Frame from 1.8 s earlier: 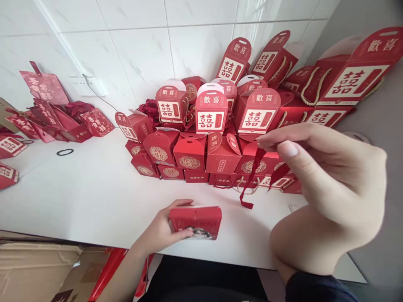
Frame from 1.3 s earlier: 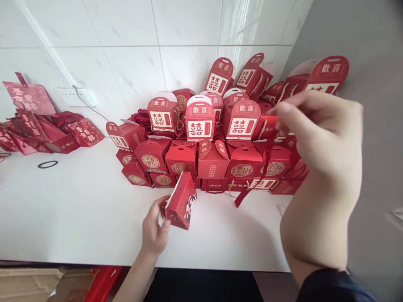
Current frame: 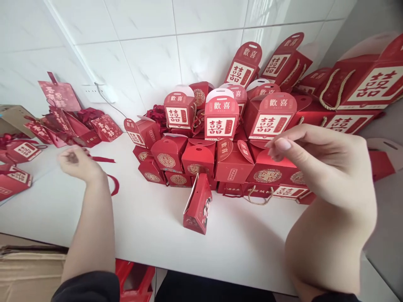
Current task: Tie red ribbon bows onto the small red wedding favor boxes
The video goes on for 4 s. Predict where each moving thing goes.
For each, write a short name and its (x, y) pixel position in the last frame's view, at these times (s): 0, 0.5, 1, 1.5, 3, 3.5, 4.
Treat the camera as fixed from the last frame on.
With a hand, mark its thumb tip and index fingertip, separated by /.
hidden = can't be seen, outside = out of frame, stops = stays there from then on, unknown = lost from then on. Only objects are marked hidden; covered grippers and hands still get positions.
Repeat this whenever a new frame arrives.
red satin ribbon: (106, 170) (134, 166) (121, 164) stops
red double-happiness box with arched flaps: (142, 133) (142, 133) (142, 133) (142, 133) (142, 133) (138, 132) (133, 132)
left hand: (90, 145)/(95, 146) (141, 138)/(140, 140) (154, 168)/(153, 155) (150, 166)/(153, 164) (156, 154)/(153, 152) unknown
right hand: (275, 142)/(275, 153) (281, 137)/(281, 142) (263, 141)/(265, 145) (259, 144)/(263, 147) (261, 145)/(265, 150) (247, 149)/(255, 153) (248, 150)/(255, 154)

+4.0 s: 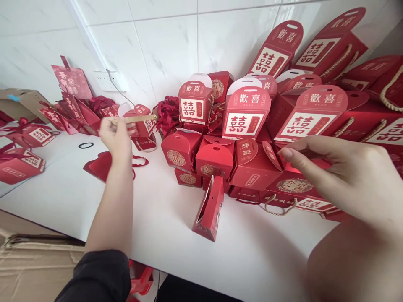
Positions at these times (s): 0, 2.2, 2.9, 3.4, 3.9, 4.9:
red favor box with cartoon wedding couple: (209, 209) (209, 209) (209, 209) (209, 209) (215, 209) (227, 203)
red satin ribbon: (140, 160) hidden (134, 209) stops
gold handle strap: hidden (273, 153) (246, 202) (231, 203) (263, 242) (251, 239)
right hand: (288, 154)/(291, 159) (320, 161)/(305, 155) (266, 192)/(262, 187) (268, 188)/(258, 184) (303, 217)/(300, 223) (283, 218)/(246, 197)

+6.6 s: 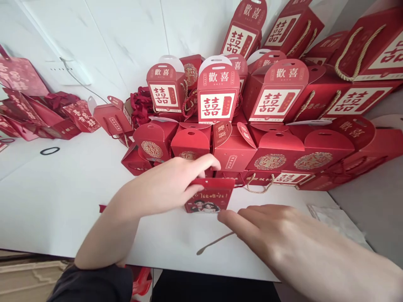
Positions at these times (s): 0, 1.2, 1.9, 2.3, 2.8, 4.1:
red favor box with cartoon wedding couple: (208, 195) (202, 202) (204, 203) (203, 199) (203, 201) (200, 202)
gold handle strap: (215, 242) (184, 206) (190, 207) (194, 206) (180, 206) (186, 206)
left hand: (201, 184)/(217, 173) (201, 181)/(204, 182) (202, 185)/(187, 182) (194, 182)/(182, 178) (197, 184)/(184, 177) (196, 185)/(184, 180)
right hand: (258, 236)/(234, 243) (213, 187)/(210, 189) (212, 187)/(206, 187) (212, 186)/(209, 187) (210, 186)/(208, 186) (214, 186)/(212, 186)

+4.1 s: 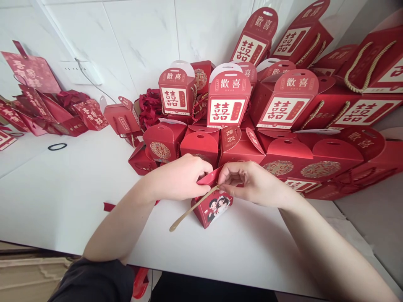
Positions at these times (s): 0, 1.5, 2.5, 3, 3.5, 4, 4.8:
red favor box with cartoon wedding couple: (212, 204) (211, 205) (221, 207) (225, 209) (225, 207) (223, 207) (225, 214)
gold handle strap: (194, 207) (198, 206) (212, 213) (212, 210) (214, 207) (214, 206) (215, 216)
left hand: (206, 187)/(195, 181) (205, 183)/(195, 185) (215, 201)/(207, 192) (217, 196)/(212, 191) (217, 195)/(211, 189) (218, 199)/(213, 188) (226, 207)/(210, 194)
right hand: (223, 188)/(221, 189) (219, 183)/(218, 183) (225, 183)/(223, 189) (230, 200)/(224, 205) (229, 192)/(227, 198) (231, 198)/(227, 201) (227, 193)/(227, 193)

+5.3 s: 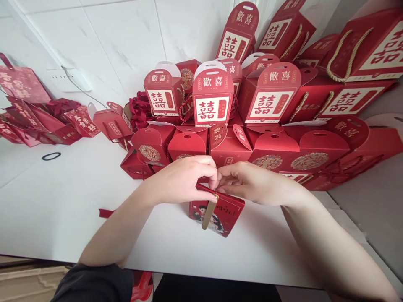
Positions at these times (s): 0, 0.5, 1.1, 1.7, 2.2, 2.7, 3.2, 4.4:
red favor box with cartoon wedding couple: (217, 212) (217, 214) (219, 213) (220, 213) (215, 212) (209, 205) (208, 199) (208, 210)
gold handle strap: (209, 212) (206, 215) (209, 215) (208, 212) (209, 190) hidden hidden hidden
left hand: (220, 199)/(213, 192) (214, 205)/(209, 200) (214, 204)/(210, 196) (213, 196)/(195, 201) (204, 196)/(201, 202) (205, 186)/(193, 194) (201, 180)/(198, 187) (198, 191)/(202, 202)
right hand: (221, 190)/(213, 194) (221, 194)/(210, 201) (224, 200)/(214, 197) (224, 194)/(213, 194) (224, 187)/(214, 191) (209, 184)/(210, 183) (214, 182)/(211, 182) (216, 191)/(208, 196)

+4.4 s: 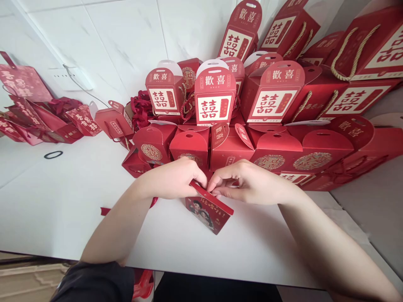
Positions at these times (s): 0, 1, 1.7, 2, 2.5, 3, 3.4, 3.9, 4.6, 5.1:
left hand: (200, 190)/(203, 201) (197, 189)/(203, 197) (195, 199)/(203, 196) (198, 187)/(202, 185) (204, 202)/(206, 189) (201, 196)/(204, 189) (204, 190)/(209, 186) (208, 192)/(210, 187) (209, 200)/(216, 191) (202, 209)/(206, 203)
right hand: (218, 191)/(210, 196) (215, 194)/(211, 197) (214, 201)/(209, 201) (217, 188)/(210, 187) (218, 190)/(213, 190) (218, 188)/(212, 190) (218, 187)/(213, 187) (218, 187)/(212, 187) (217, 187)/(210, 193) (215, 192)/(206, 197)

